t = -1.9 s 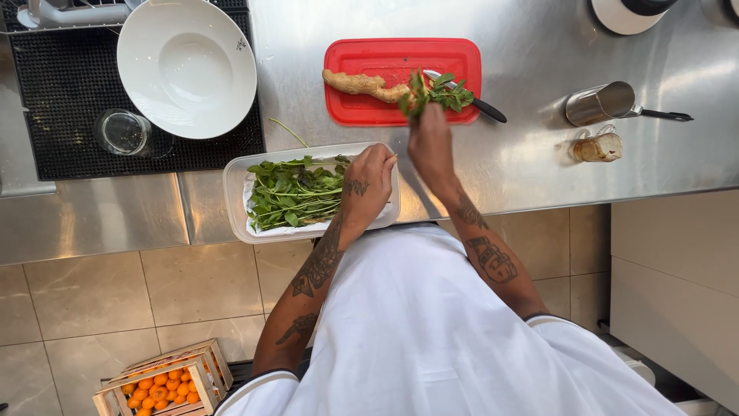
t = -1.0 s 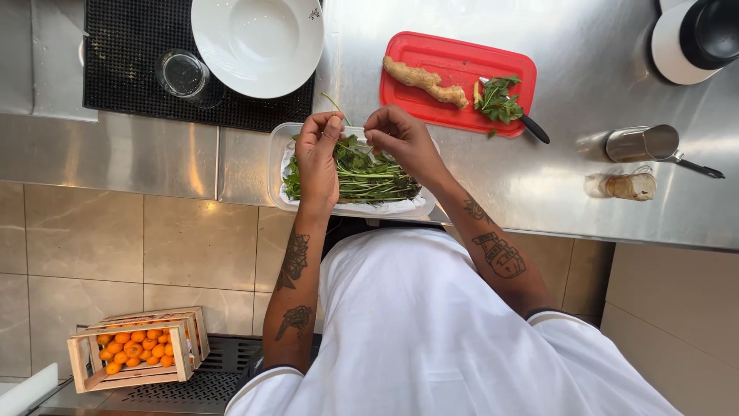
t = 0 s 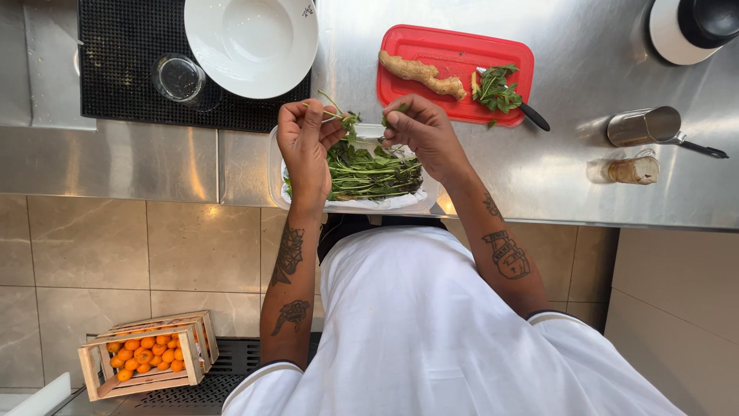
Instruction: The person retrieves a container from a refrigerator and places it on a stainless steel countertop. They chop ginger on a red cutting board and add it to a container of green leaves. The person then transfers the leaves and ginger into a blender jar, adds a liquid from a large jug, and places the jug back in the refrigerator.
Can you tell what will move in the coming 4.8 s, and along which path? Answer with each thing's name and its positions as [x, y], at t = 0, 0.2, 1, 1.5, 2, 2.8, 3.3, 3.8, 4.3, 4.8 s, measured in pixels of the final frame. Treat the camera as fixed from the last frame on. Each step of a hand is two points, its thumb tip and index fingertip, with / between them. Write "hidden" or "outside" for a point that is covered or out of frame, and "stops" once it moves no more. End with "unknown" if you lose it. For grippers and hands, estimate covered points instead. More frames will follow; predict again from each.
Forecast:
mint sprig: [341, 117] [364, 116] [465, 73] hidden hidden hidden hidden hidden hidden hidden
left hand: [319, 103]/[316, 107] [341, 100]/[339, 105] [454, 60]/[446, 67] [352, 107]/[356, 99] [283, 164]/[288, 174] outside unknown
right hand: [389, 118]/[386, 110] [449, 102]/[447, 92] [522, 80]/[527, 80] [490, 96]/[490, 84] [343, 104]/[351, 99] [506, 273]/[517, 270] unknown

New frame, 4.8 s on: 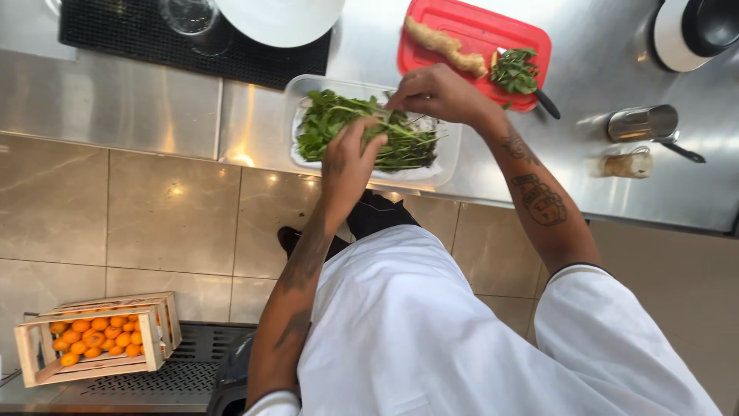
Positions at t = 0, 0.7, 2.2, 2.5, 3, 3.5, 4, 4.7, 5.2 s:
left hand: [378, 141]/[372, 125] [421, 107]/[423, 118] [251, 415]/outside [251, 402]/[270, 411] [134, 391]/[143, 390] outside outside unknown
right hand: [395, 107]/[385, 103] [439, 83]/[440, 81] [172, 325]/[168, 320] [165, 338]/[164, 330] [245, 270]/[244, 265] outside outside outside outside

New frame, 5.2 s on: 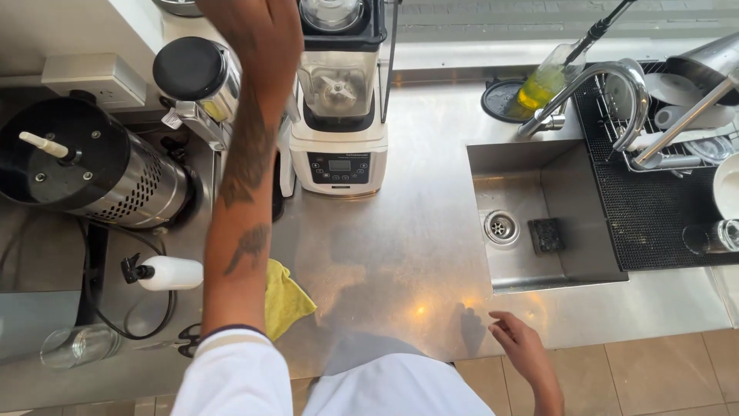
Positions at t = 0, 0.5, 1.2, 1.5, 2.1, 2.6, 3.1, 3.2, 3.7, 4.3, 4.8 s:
clear blender jar: [338, 72] [349, 65] [593, 298] [674, 284] [711, 271] outside outside outside outside outside outside
black square blender lid: [335, 18] [356, 21] outside outside outside outside outside outside stops
right hand: [494, 326]/[489, 318] [510, 399]/[508, 389] outside outside outside outside outside outside outside outside outside

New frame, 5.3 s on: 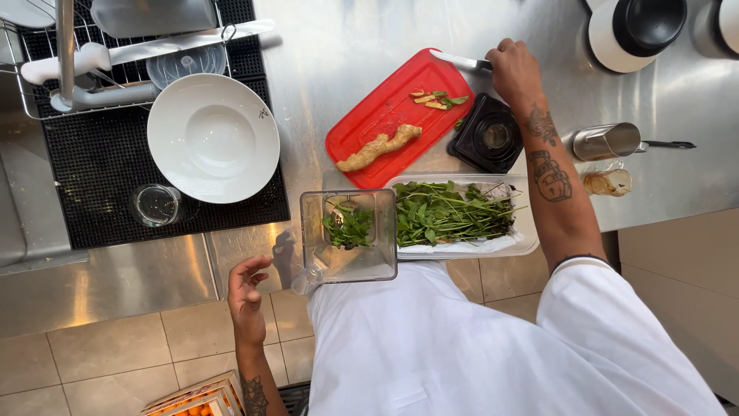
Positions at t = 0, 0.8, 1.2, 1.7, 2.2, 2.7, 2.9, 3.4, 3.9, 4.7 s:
black square blender lid: [491, 135] [491, 135] [491, 135] [491, 135] [491, 135] [514, 130] [522, 137] stops
thin ginger slices: [431, 101] [381, 194] [354, 243] [351, 235] stops
left hand: [254, 297]/[259, 263] [282, 279]/[276, 259] [284, 275]/[274, 253] [275, 271]/[271, 255] [262, 256]/[263, 246] [260, 259]/[261, 248] [260, 260]/[261, 250] [260, 258]/[261, 249] [262, 259]/[263, 248] [274, 257]/[275, 245]
right hand: [492, 67]/[485, 63] [425, 105]/[425, 104] [374, 226]/[358, 233] [420, 143]/[417, 139] [464, 123]/[463, 121] [463, 127]/[468, 112] [474, 119]/[471, 107] [444, 110]/[437, 108] [420, 125]/[419, 120] [529, 211]/[549, 209]

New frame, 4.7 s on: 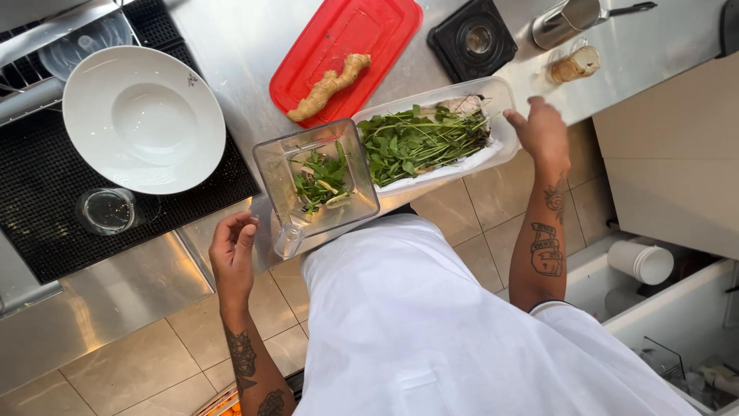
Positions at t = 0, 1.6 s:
left hand: [249, 226]/[247, 214] [392, 184]/[396, 179]
right hand: [501, 110]/[521, 103] [508, 298]/[499, 293]

